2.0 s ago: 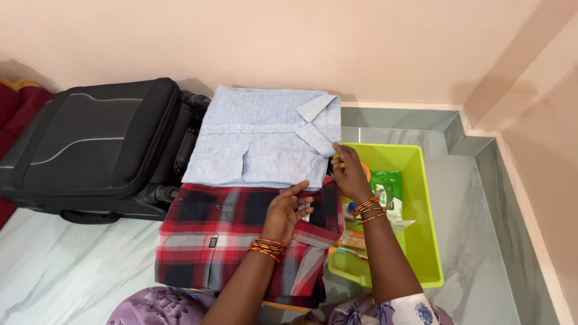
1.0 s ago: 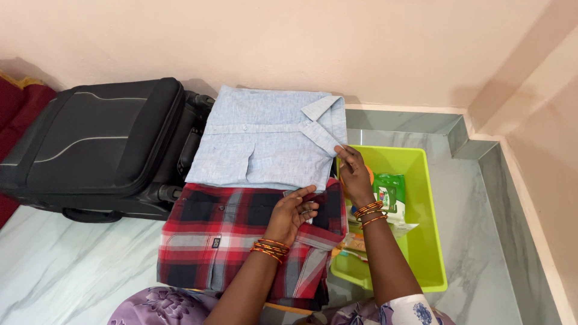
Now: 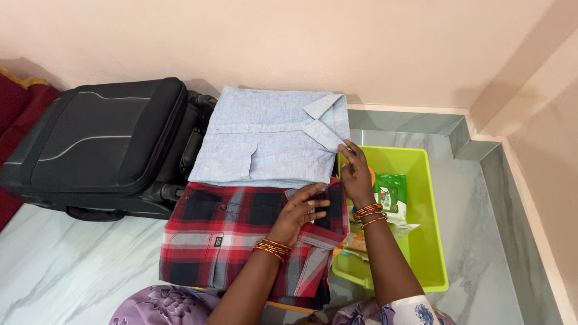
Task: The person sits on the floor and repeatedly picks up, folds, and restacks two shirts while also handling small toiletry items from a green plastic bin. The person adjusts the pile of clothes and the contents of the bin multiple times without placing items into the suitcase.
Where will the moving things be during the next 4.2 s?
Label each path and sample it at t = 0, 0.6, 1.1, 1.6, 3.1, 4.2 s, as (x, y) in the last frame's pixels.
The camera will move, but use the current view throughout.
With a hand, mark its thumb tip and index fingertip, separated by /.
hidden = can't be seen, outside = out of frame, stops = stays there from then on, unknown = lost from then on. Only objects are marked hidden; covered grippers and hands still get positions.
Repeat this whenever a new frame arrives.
left hand: (312, 202)/(319, 185) (325, 207)/(322, 182) (321, 204)/(323, 184) (232, 242)/(224, 214) (181, 237)/(180, 245) (384, 159)/(379, 151)
right hand: (345, 166)/(340, 146) (344, 167)/(339, 147) (340, 173)/(340, 150) (314, 247)/(318, 218) (291, 303)/(273, 267) (410, 169)/(388, 166)

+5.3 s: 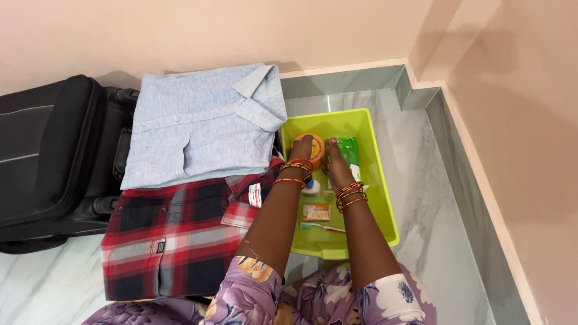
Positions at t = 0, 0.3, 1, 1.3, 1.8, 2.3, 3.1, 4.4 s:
green wet wipes pack: (348, 157) (338, 164) (343, 151) (342, 151) (344, 150) (344, 150) (338, 163) (338, 163)
left hand: (308, 135)/(315, 143) (325, 142)/(323, 139) (345, 145)/(341, 168) (346, 145)/(341, 172) (341, 140)/(343, 157) (340, 141)/(344, 168) (349, 171)/(350, 164) (347, 190)/(344, 185)
right hand: (335, 140)/(327, 141) (344, 140)/(345, 134) (342, 166)/(348, 161) (340, 169)/(346, 162) (344, 157)/(347, 160) (343, 161)/(345, 166) (356, 172)/(361, 161) (367, 189)/(370, 182)

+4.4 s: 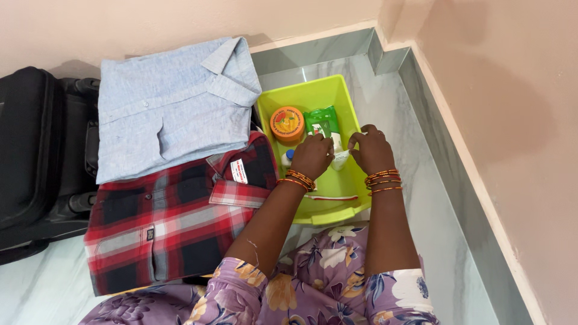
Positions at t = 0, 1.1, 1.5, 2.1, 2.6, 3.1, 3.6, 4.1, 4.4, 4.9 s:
left hand: (332, 157)/(329, 153) (312, 153)/(309, 152) (312, 153)/(310, 151) (303, 140)/(302, 139) (287, 146)/(284, 145) (288, 147)/(284, 147) (300, 147)/(300, 142) (313, 189)/(305, 186) (307, 190)/(303, 189) (307, 192)/(302, 188)
right hand: (352, 154)/(353, 147) (323, 157)/(323, 156) (324, 154)/(324, 156) (321, 160)/(320, 145) (294, 163)/(293, 148) (293, 161)/(293, 152) (316, 169)/(314, 173) (320, 191)/(322, 190) (317, 191)/(316, 190) (315, 191)/(317, 190)

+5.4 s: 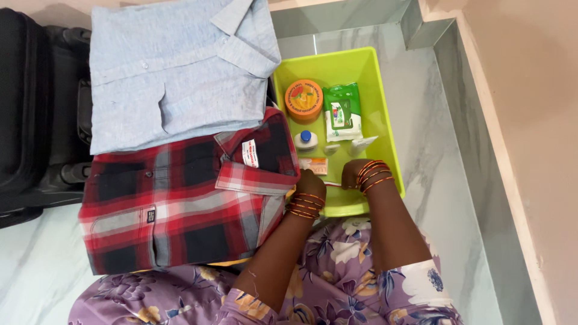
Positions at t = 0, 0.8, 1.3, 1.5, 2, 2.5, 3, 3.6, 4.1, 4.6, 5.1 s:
left hand: (317, 187)/(314, 187) (320, 191)/(316, 191) (332, 177)/(329, 181) (324, 160)/(321, 162) (298, 120)/(295, 121) (300, 125)/(293, 129) (315, 129)/(316, 128) (320, 161)/(318, 162) (321, 162)/(319, 162) (321, 156)/(320, 156) (343, 147)/(357, 132)
right hand: (347, 188)/(351, 184) (348, 176)/(350, 177) (347, 177)/(347, 173) (344, 177)/(350, 175) (324, 131)/(317, 122) (319, 139)/(310, 124) (353, 122)/(344, 115) (350, 163)/(344, 145) (349, 162)/(344, 143) (349, 155)/(347, 153) (383, 133)/(376, 132)

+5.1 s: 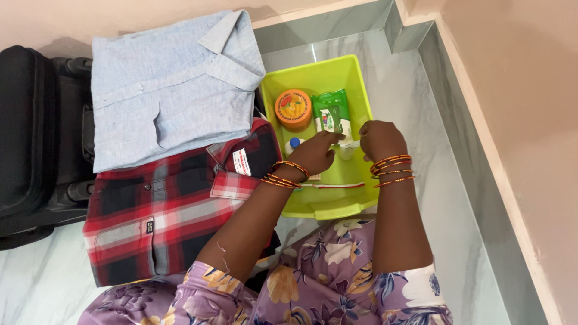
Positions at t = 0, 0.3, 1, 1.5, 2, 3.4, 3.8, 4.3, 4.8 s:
green wet wipes pack: (331, 115) (331, 115) (331, 115) (331, 115) (331, 115) (333, 114) (331, 112) (334, 110) (320, 118)
left hand: (330, 153)/(342, 137) (328, 156)/(341, 154) (331, 155)/(336, 149) (326, 154)/(334, 153) (315, 128)/(322, 123) (322, 88)/(320, 105) (330, 98)/(316, 110) (334, 94)/(318, 104) (255, 186)/(251, 157)
right hand: (367, 137)/(361, 136) (354, 141)/(349, 141) (350, 145)/(347, 142) (350, 149)/(348, 143) (346, 119)/(354, 110) (347, 83)/(337, 99) (340, 88)/(340, 98) (344, 83)/(342, 91) (314, 132)/(309, 121)

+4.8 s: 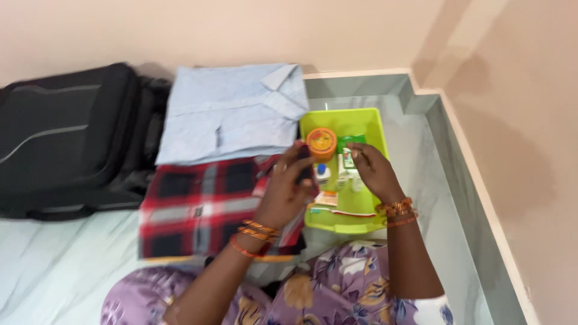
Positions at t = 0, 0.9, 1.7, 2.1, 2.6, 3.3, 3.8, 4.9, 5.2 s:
red plaid shirt: (221, 208) (243, 195) (239, 196) (244, 196) (245, 198) (245, 195) (245, 194) (249, 194) (258, 187)
left hand: (309, 182)/(311, 160) (172, 221)/(172, 214) (154, 214)/(159, 232) (149, 211)/(166, 222) (168, 215)/(180, 216) (170, 229)/(181, 217) (163, 217)/(175, 211) (166, 172)/(161, 182) (159, 175)/(164, 178)
right hand: (356, 153)/(350, 146) (260, 248)/(241, 228) (172, 251)/(160, 224) (165, 240)/(164, 220) (180, 234)/(178, 215) (244, 243)/(222, 219) (282, 243)/(257, 218) (276, 252)/(256, 223) (257, 239)/(273, 213)

